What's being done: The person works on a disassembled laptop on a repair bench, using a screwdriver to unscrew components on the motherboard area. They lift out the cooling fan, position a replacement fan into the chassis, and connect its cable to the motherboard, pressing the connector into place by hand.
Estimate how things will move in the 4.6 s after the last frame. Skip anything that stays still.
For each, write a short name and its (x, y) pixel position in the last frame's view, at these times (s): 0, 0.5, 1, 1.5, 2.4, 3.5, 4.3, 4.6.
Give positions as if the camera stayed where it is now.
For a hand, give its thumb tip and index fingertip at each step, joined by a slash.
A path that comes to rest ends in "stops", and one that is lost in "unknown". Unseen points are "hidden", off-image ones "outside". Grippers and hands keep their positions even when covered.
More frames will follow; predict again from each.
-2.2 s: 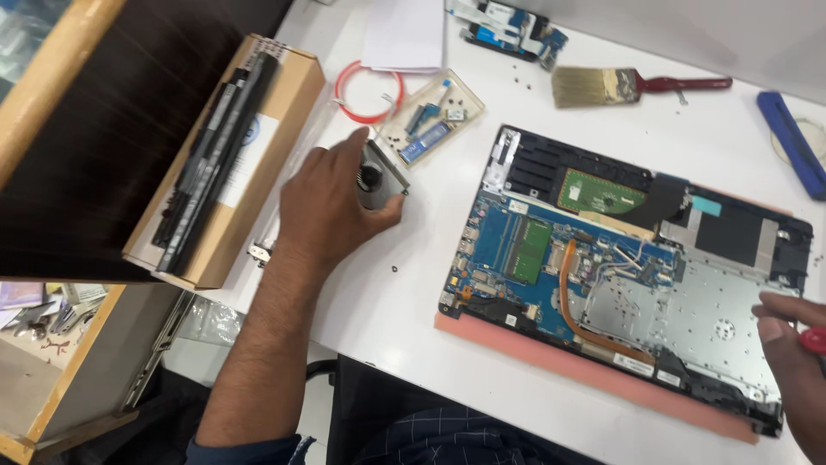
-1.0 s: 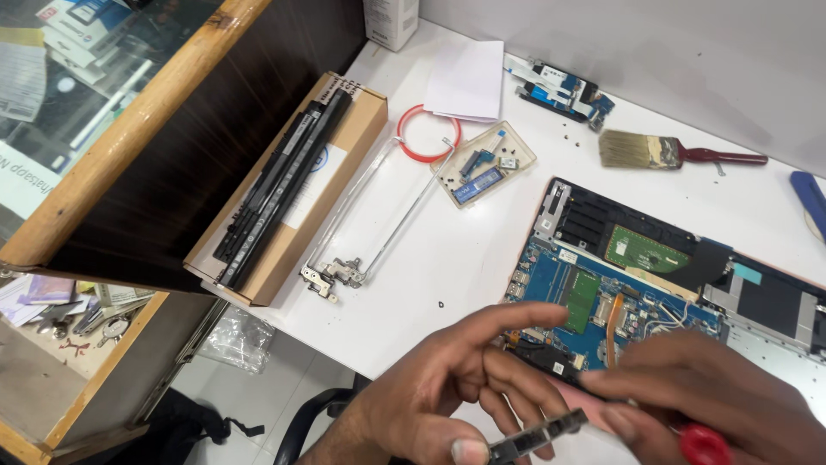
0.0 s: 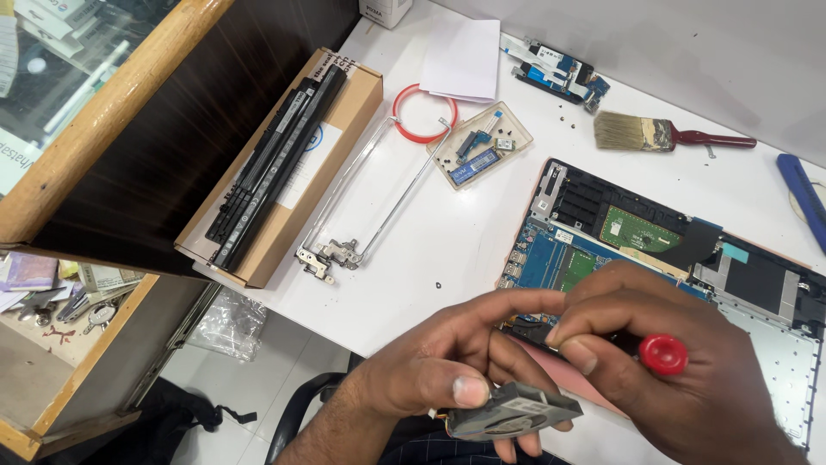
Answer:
silver laptop cooling fan: (512, 413) (471, 391) (432, 378) (411, 376) (362, 327) (484, 442) (739, 398) (727, 395)
red-capped screwdriver: (659, 354) (598, 356) (552, 330) (513, 357) (532, 266) hidden outside outside
left hand: (473, 381)/(546, 310) (447, 360)/(514, 287) (400, 356)/(482, 276) (395, 362)/(461, 274) (336, 358)/(364, 230) outside/(509, 304) (600, 364)/(600, 298) (656, 336)/(658, 299)
right hand: (572, 344)/(563, 338) (517, 374)/(512, 360) (488, 365)/(481, 351) (466, 367)/(452, 353) (472, 268)/(477, 258) (575, 438)/(567, 406) (785, 448)/(794, 449) (766, 444)/(774, 400)

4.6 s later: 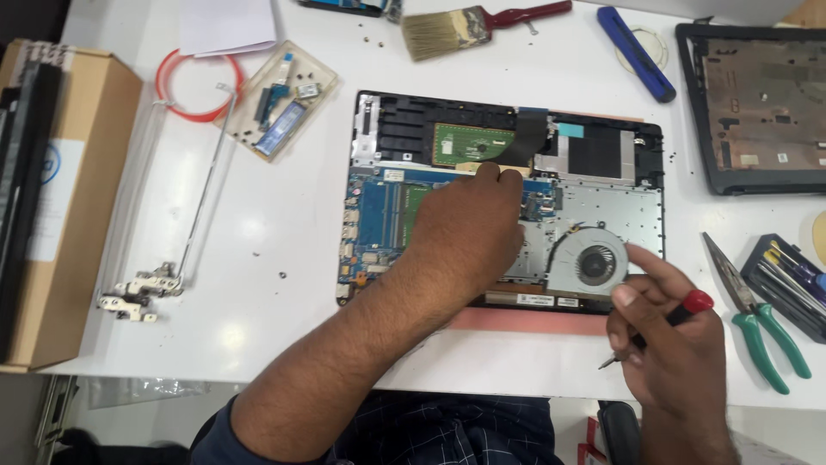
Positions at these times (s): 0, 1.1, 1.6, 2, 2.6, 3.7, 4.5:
silver laptop cooling fan: (590, 262) (525, 263) (531, 269) (525, 259) (527, 267) (526, 261) (523, 255)
red-capped screwdriver: (676, 316) (592, 252) (598, 243) (584, 239) (592, 242) (583, 236) (581, 243)
white and red wire cable with connector: (498, 209) (512, 205) (502, 202) (503, 204) (503, 203) (503, 202) (523, 232)
left hand: (507, 235)/(501, 198) (489, 223)/(497, 207) (480, 225)/(490, 207) (480, 227)/(489, 208) (479, 227)/(489, 209) (481, 222)/(489, 206) (495, 263)/(492, 236)
right hand: (625, 295)/(629, 251) (548, 275)/(555, 243) (556, 262)/(562, 243) (543, 250)/(554, 232) (551, 256)/(558, 241) (545, 249)/(551, 232) (549, 246)/(547, 230)

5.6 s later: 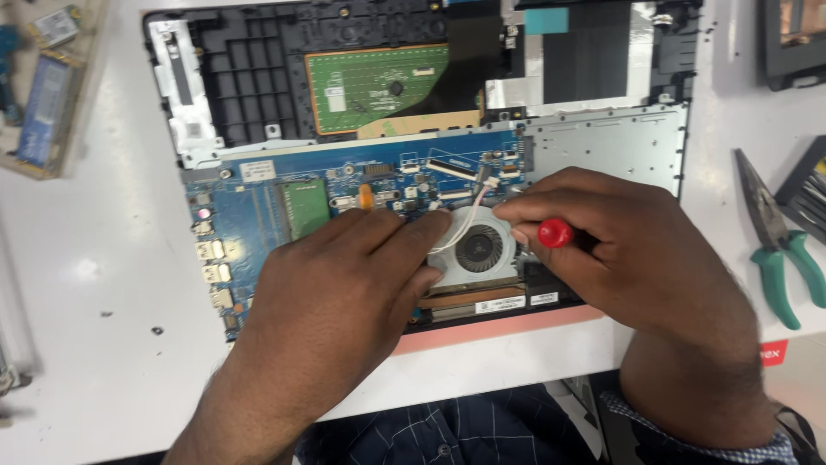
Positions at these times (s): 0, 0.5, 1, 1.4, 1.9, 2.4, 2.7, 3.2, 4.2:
silver laptop cooling fan: (474, 248) (477, 244) (477, 244) (475, 246) (477, 249) (479, 255) (507, 225) (511, 219) (587, 166)
red-capped screwdriver: (558, 234) (537, 250) (528, 248) (515, 243) (582, 231) (539, 243) (602, 199) (595, 184) (760, 174)
white and red wire cable with connector: (462, 229) (459, 242) (474, 248) (468, 243) (476, 228) (485, 218) (470, 203) (472, 205) (468, 196)
left hand: (434, 283)/(435, 224) (409, 287)/(431, 223) (417, 293)/(440, 219) (419, 290)/(436, 215) (427, 282)/(438, 216) (450, 270)/(453, 223) (433, 264)/(434, 224) (441, 278)/(440, 225) (464, 322)/(497, 257)
right hand: (531, 240)/(503, 206) (496, 298)/(483, 202) (498, 301)/(487, 201) (490, 300)/(496, 200) (537, 253)/(521, 200) (514, 259)/(516, 208) (542, 223)/(551, 184) (549, 207)/(555, 173) (645, 152)/(665, 117)

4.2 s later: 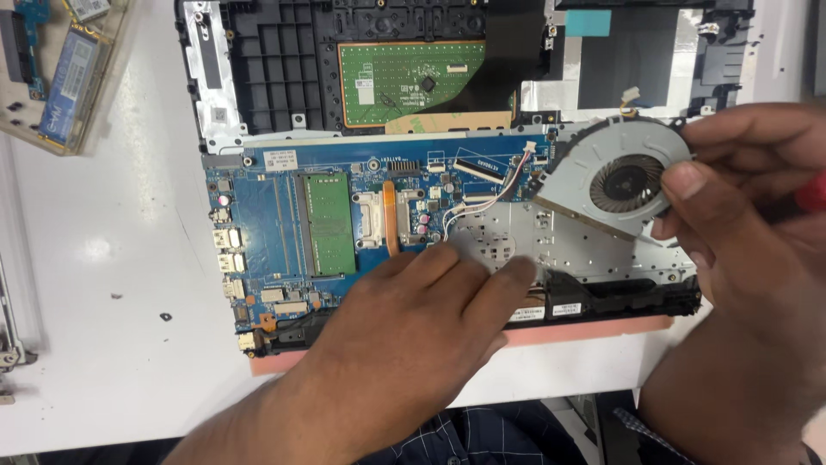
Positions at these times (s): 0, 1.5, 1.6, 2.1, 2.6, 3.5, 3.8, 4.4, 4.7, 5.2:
silver laptop cooling fan: (617, 178) (611, 184) (613, 183) (642, 233) (627, 221) (637, 162) (632, 160) (625, 156) stops
red-capped screwdriver: (808, 198) hidden hidden hidden hidden outside outside outside outside outside
white and red wire cable with connector: (492, 201) (489, 205) (492, 203) (494, 205) (498, 204) (514, 210) (512, 209) (514, 214) (505, 217) (485, 209)
left hand: (479, 332)/(518, 266) (475, 359)/(481, 295) (488, 346)/(484, 298) (486, 321)/(470, 310) (517, 323)/(509, 300) (524, 325)/(563, 291) (527, 324)/(561, 292) (548, 328)/(567, 304) (549, 333)/(561, 317) (590, 362)/(605, 327)
right hand: (682, 167)/(706, 131) (680, 175)/(694, 152) (677, 176)/(694, 152) (720, 227)/(729, 209) (700, 214)/(719, 199) (707, 154)/(742, 127) (703, 150)/(740, 111) (694, 140)/(726, 108) (692, 141)/(718, 114) (694, 142)/(717, 112)

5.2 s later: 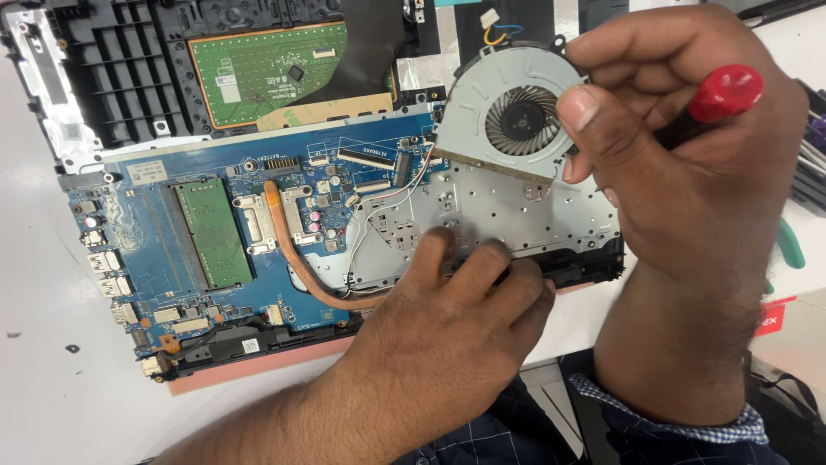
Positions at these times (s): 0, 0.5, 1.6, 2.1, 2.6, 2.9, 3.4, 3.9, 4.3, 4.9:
silver laptop cooling fan: (511, 116) (510, 114) (420, 224) (434, 217) (425, 227) (430, 223) (433, 232) (424, 231) (428, 229) (418, 236)
red-capped screwdriver: (714, 103) (710, 105) (518, 186) (522, 176) (507, 190) (517, 191) (532, 208) (509, 207) (506, 201) (499, 207)
white and red wire cable with connector: (394, 200) (394, 200) (394, 200) (394, 200) (394, 200) (394, 200) (414, 160) stops
left hand: (518, 333)/(531, 295) (502, 339)/(526, 285) (514, 360)/(552, 275) (524, 345)/(557, 269) (528, 349)/(557, 269) (522, 363)/(500, 332) (444, 293)/(413, 184) (435, 292)/(387, 196) (437, 287)/(380, 210) (421, 290)/(390, 196)
right hand: (572, 89)/(593, 56) (571, 83)/(590, 53) (460, 204)/(443, 159) (462, 197)/(460, 168) (447, 220)/(445, 176) (461, 220)/(457, 175) (489, 231)/(461, 175) (477, 227)/(435, 178) (476, 231)/(443, 177) (467, 234)/(442, 187)

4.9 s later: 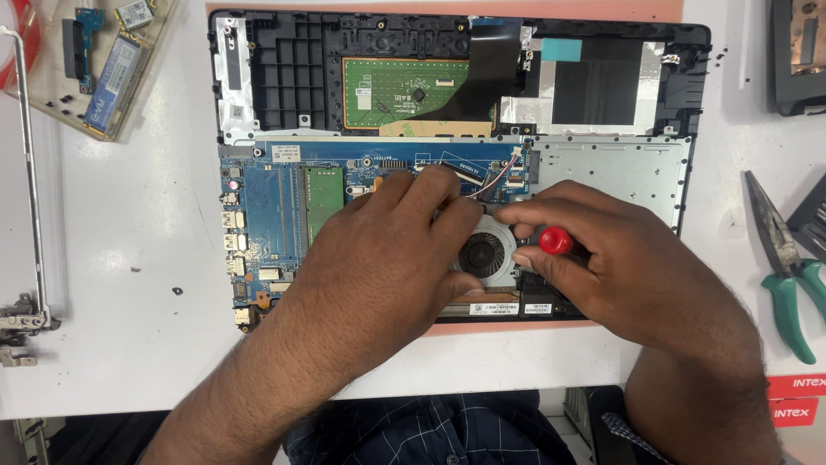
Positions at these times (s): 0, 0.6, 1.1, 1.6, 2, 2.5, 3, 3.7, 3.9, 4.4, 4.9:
red-capped screwdriver: (556, 242) (552, 238) (551, 246) (555, 246) (557, 252) (555, 258) (557, 251) (570, 246) (564, 250) (585, 238) (562, 236)
white and red wire cable with connector: (492, 183) (487, 162) (489, 163) (465, 184) (444, 180) (437, 160) (430, 190) (440, 196) (444, 201) (432, 205) (448, 186)
left hand: (478, 302)/(466, 215) (491, 271)/(465, 173) (457, 186)/(448, 168) (446, 218)/(429, 211) (428, 215)/(412, 211) (439, 253)/(442, 207) (418, 254)/(430, 254) (430, 269)/(440, 248) (427, 282)/(437, 262) (426, 272)/(428, 255) (471, 301)/(462, 202)
right hand: (523, 261)/(505, 216) (503, 269)/(501, 211) (503, 268)/(508, 212) (508, 275)/(516, 211) (517, 275)/(502, 194) (520, 275)/(501, 198) (523, 278)/(509, 205) (531, 281)/(516, 203) (523, 285)/(512, 204) (540, 256)/(519, 195) (521, 261)/(514, 214)

